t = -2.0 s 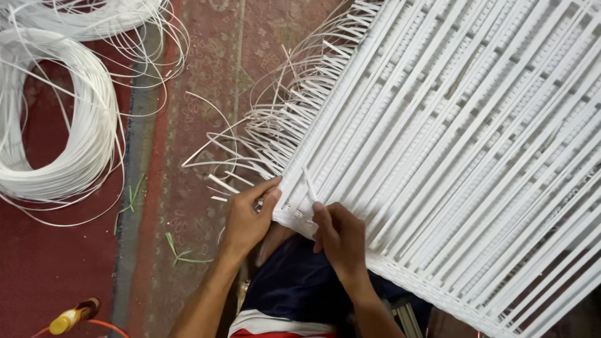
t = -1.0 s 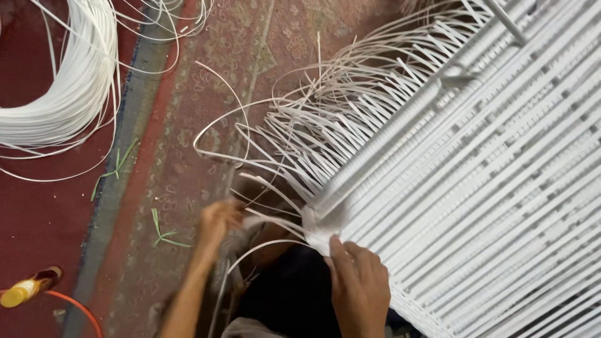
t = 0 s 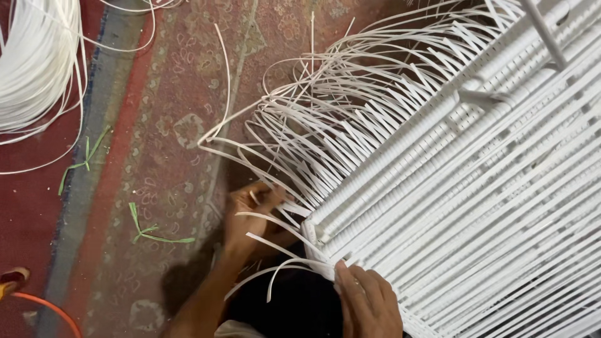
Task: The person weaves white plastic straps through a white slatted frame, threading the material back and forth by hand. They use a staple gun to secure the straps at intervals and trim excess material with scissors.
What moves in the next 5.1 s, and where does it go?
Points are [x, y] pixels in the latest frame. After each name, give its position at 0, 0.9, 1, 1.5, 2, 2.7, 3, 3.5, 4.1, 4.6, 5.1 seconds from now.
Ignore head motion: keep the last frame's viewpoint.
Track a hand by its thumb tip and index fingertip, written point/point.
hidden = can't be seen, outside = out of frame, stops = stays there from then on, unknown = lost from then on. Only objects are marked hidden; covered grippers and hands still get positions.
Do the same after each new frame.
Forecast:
white plastic strap: [263, 176] [389, 205] [389, 203] [381, 230] [397, 217] [387, 226] [382, 229] [409, 250] [449, 251] [456, 281] [467, 308]
left hand: [283, 190]/[287, 200] [339, 256]/[330, 257] [330, 256]/[347, 260] [365, 289]/[363, 288] [344, 271]/[351, 272] [386, 290]/[389, 294] [405, 302]/[402, 306] [408, 310]/[418, 324] [413, 322]/[419, 322] [431, 336]/[435, 335] outside
right hand: [340, 283]/[343, 268] [396, 271]/[387, 264] [407, 243]/[400, 234] [395, 290]/[393, 270] [408, 274]/[407, 256] [426, 288]/[423, 283] [435, 314]/[432, 294] [452, 334]/[448, 320] [469, 313]/[466, 301] [475, 325]/[474, 312] outside/[483, 334]

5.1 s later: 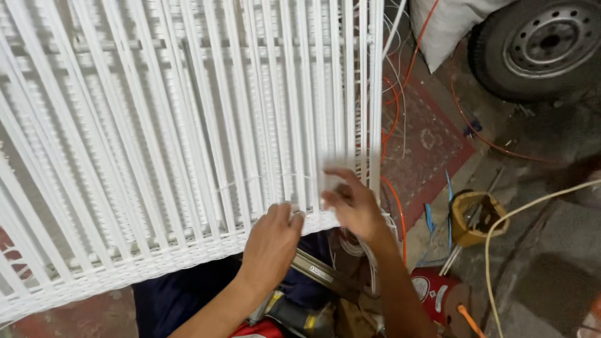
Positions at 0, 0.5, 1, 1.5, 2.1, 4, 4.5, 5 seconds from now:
white plastic strap: [277, 177] [337, 179] [397, 217] [335, 205] [379, 205] hidden hidden hidden
white plastic strap: hidden hidden hidden hidden hidden outside outside [189, 178]
left hand: [294, 226]/[298, 223] [324, 216]/[326, 221] [366, 224]/[369, 215] [333, 216]/[325, 228] [351, 213]/[350, 208] unknown
right hand: [318, 196]/[320, 177] [363, 199]/[359, 192] [408, 216]/[406, 208] [345, 186]/[365, 170] [396, 207]/[401, 209] outside outside unknown

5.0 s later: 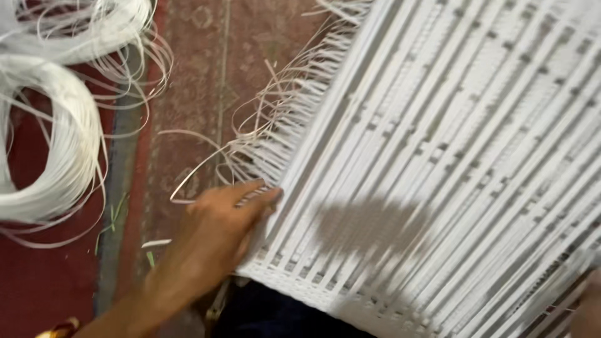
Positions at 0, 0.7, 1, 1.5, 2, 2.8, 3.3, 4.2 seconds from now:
white plastic strap: [413, 268] hidden hidden hidden hidden [398, 320] stops
white plastic strap: hidden [196, 205] [191, 200] [158, 152] [215, 193] [305, 222] [310, 203] [320, 185]
left hand: [259, 216]/[281, 185] [244, 229]/[251, 236] [226, 220]/[235, 227] [166, 262]/[172, 235] [239, 265]/[241, 238] [246, 274]/[244, 245] [262, 260]/[271, 259] [305, 283]/[313, 285]

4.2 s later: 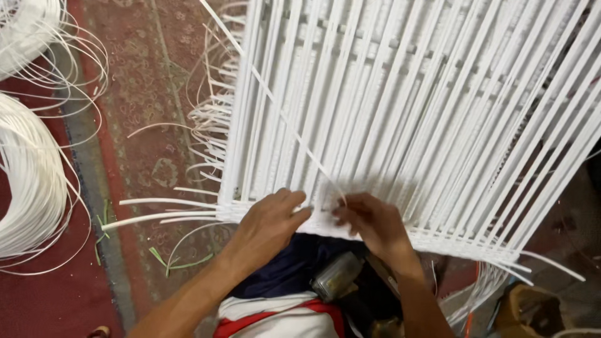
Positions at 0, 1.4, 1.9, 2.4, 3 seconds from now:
white plastic strap: [286, 122] [329, 129] [343, 138] [373, 157] [478, 275]
left hand: [297, 213]/[305, 214] [364, 217]/[368, 215] [389, 221]/[389, 220] [396, 227]/[399, 222] [423, 236]/[425, 232]
right hand: [337, 204]/[334, 197] [402, 202]/[399, 197] [419, 191]/[411, 186] [424, 205]/[424, 186] outside

